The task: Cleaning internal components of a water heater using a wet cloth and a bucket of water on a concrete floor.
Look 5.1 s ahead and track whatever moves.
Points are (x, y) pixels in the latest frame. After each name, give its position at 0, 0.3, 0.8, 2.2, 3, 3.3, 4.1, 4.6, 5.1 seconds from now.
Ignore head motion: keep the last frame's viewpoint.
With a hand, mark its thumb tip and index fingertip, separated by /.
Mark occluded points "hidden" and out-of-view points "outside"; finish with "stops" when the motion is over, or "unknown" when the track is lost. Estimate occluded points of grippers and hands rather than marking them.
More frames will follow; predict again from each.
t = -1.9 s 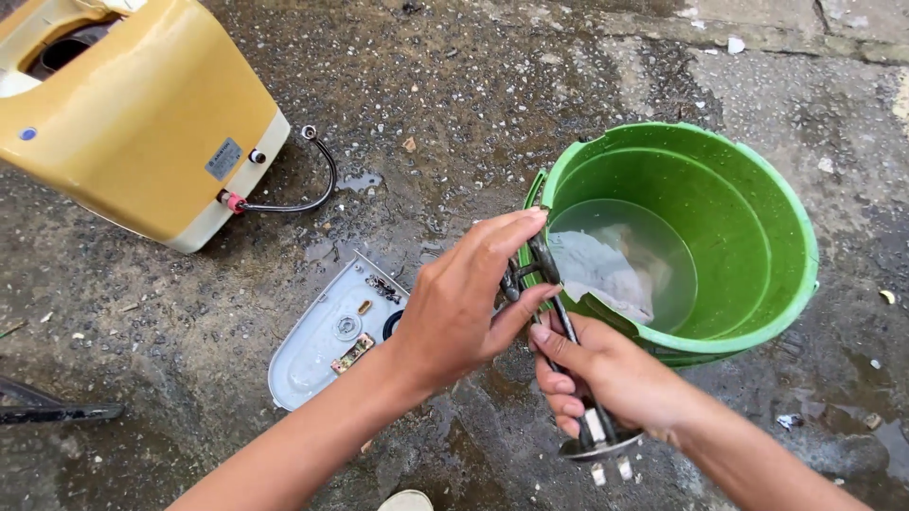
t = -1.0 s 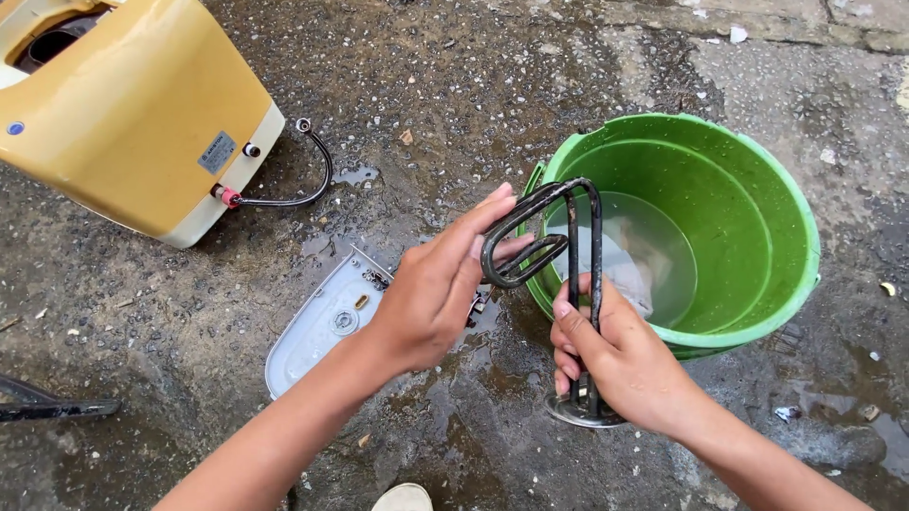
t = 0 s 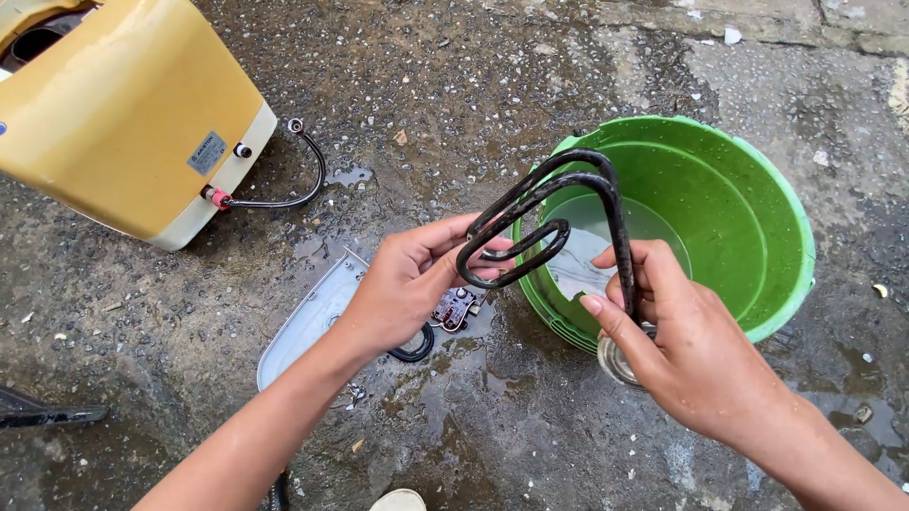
black looped heating element with metal flange: (582, 227) (584, 237) (586, 235) (593, 355) (499, 317) (497, 322) (472, 232) (454, 186) (468, 153)
left hand: (477, 248)/(503, 224) (479, 254)/(513, 223) (478, 261)/(506, 238) (476, 339)/(495, 348) (496, 379)/(512, 373) (500, 366)/(519, 369) (477, 277)/(510, 250) (477, 266)/(497, 221) (496, 229)/(511, 182)
right hand: (592, 310)/(600, 272) (598, 316)/(616, 267) (600, 320)/(617, 272) (612, 305)/(554, 311) (480, 258)/(473, 289) (475, 265)/(491, 297) (462, 206)/(481, 203) (592, 262)/(579, 241) (600, 278)/(609, 276)

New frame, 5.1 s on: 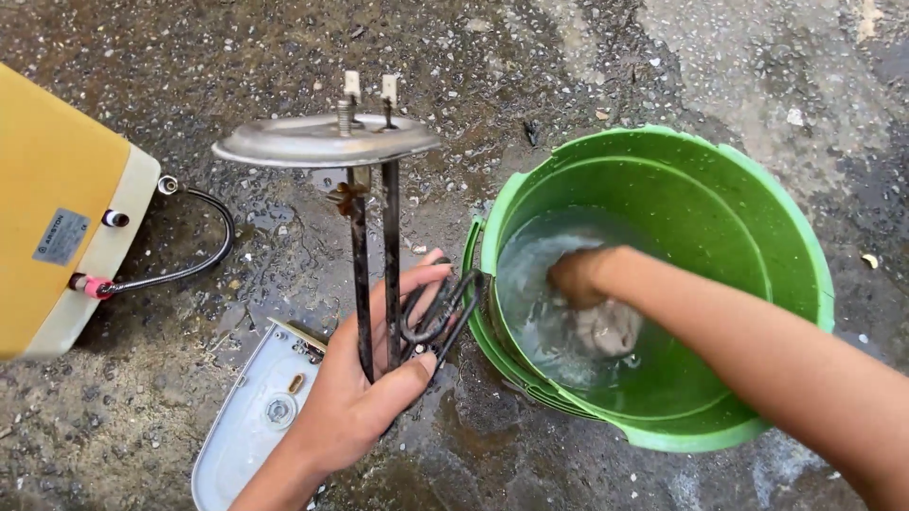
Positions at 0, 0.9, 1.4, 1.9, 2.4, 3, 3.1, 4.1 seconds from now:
black looped heating element with metal flange: (376, 248) (569, 280) (541, 288) (685, 179) (230, 394) outside outside (278, 473)
black oval rubber gasket: (360, 428) (360, 428) (360, 428) (360, 428) (360, 428) (343, 417) (348, 411) (415, 433)
left hand: (432, 355)/(445, 276) (539, 292)/(541, 267) (538, 263)/(531, 270) (562, 207)/(573, 193) (191, 459)/(189, 442) outside outside (301, 492)/(302, 482)
right hand: (577, 308)/(586, 301) (710, 305)/(698, 307) (716, 305)/(702, 308) (706, 317)/(703, 315) (613, 397)/(615, 393) (367, 451)/(366, 418) (358, 440)/(364, 411) (453, 431)/(457, 411)

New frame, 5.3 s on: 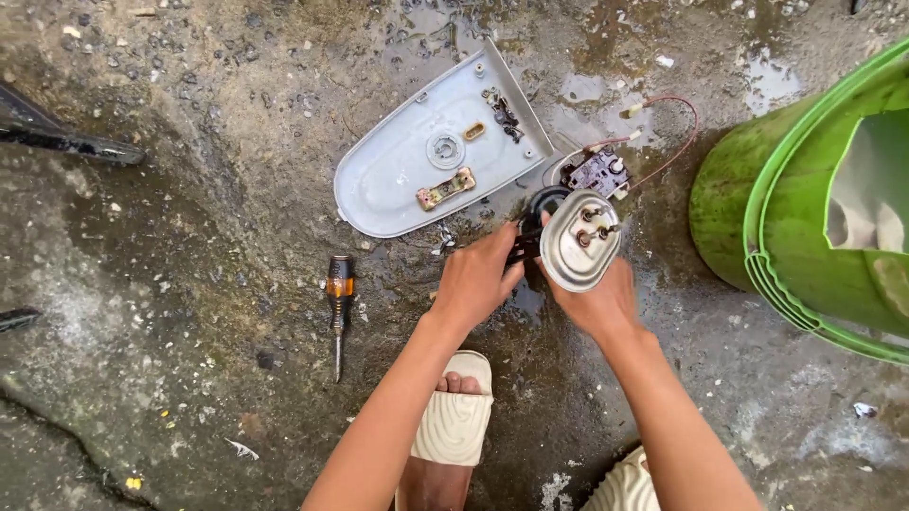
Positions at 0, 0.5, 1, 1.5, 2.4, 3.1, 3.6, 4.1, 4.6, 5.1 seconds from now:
black looped heating element with metal flange: (565, 243) (546, 245) (536, 245) (533, 244) (540, 236) (566, 243) hidden hidden hidden (566, 264)
black oval rubber gasket: (543, 210) hidden hidden hidden (636, 255) (645, 285) stops
left hand: (522, 259)/(514, 241) (516, 250)/(516, 233) (512, 257)/(523, 223) (522, 254)/(524, 238) (530, 258)/(521, 248) (482, 288)/(521, 179) (627, 247)/(604, 232) (744, 267)/(694, 201) (666, 215)/(619, 212) (640, 279)/(615, 242)
right hand: (550, 255)/(563, 250) (566, 273)/(564, 287) (558, 251)/(560, 255) (559, 250)/(560, 258) (612, 272)/(606, 258) (838, 405)/(819, 380) (767, 405)/(749, 388) (752, 391)/(738, 376) (741, 384)/(724, 369) (749, 384)/(735, 368)

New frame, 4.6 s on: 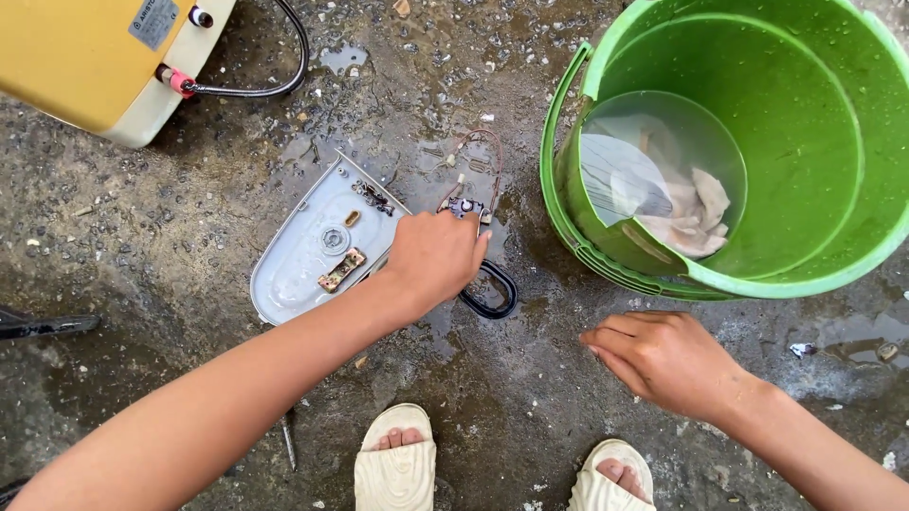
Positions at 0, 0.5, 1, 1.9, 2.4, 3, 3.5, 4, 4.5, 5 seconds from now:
black looped heating element with metal flange: hidden (410, 296) (404, 285) (431, 286) (447, 286) (419, 276) (433, 300) (855, 29) (639, 164) (650, 167)
left hand: (490, 232)/(460, 241) (463, 291)/(451, 266) (443, 240)/(410, 255) (447, 228)/(435, 256) (447, 228)/(440, 254) (429, 219)/(417, 241) (447, 234)/(425, 268) outside (471, 214)/(480, 190) (459, 240)/(470, 223)
right hand: (597, 353)/(586, 344) (605, 350)/(596, 341) (604, 353)/(592, 342) (583, 362)/(582, 359) (579, 363)/(586, 369) (569, 355)/(571, 358) (520, 367)/(511, 299) (747, 144)/(741, 107) (640, 190)/(648, 187) (655, 173)/(656, 171)

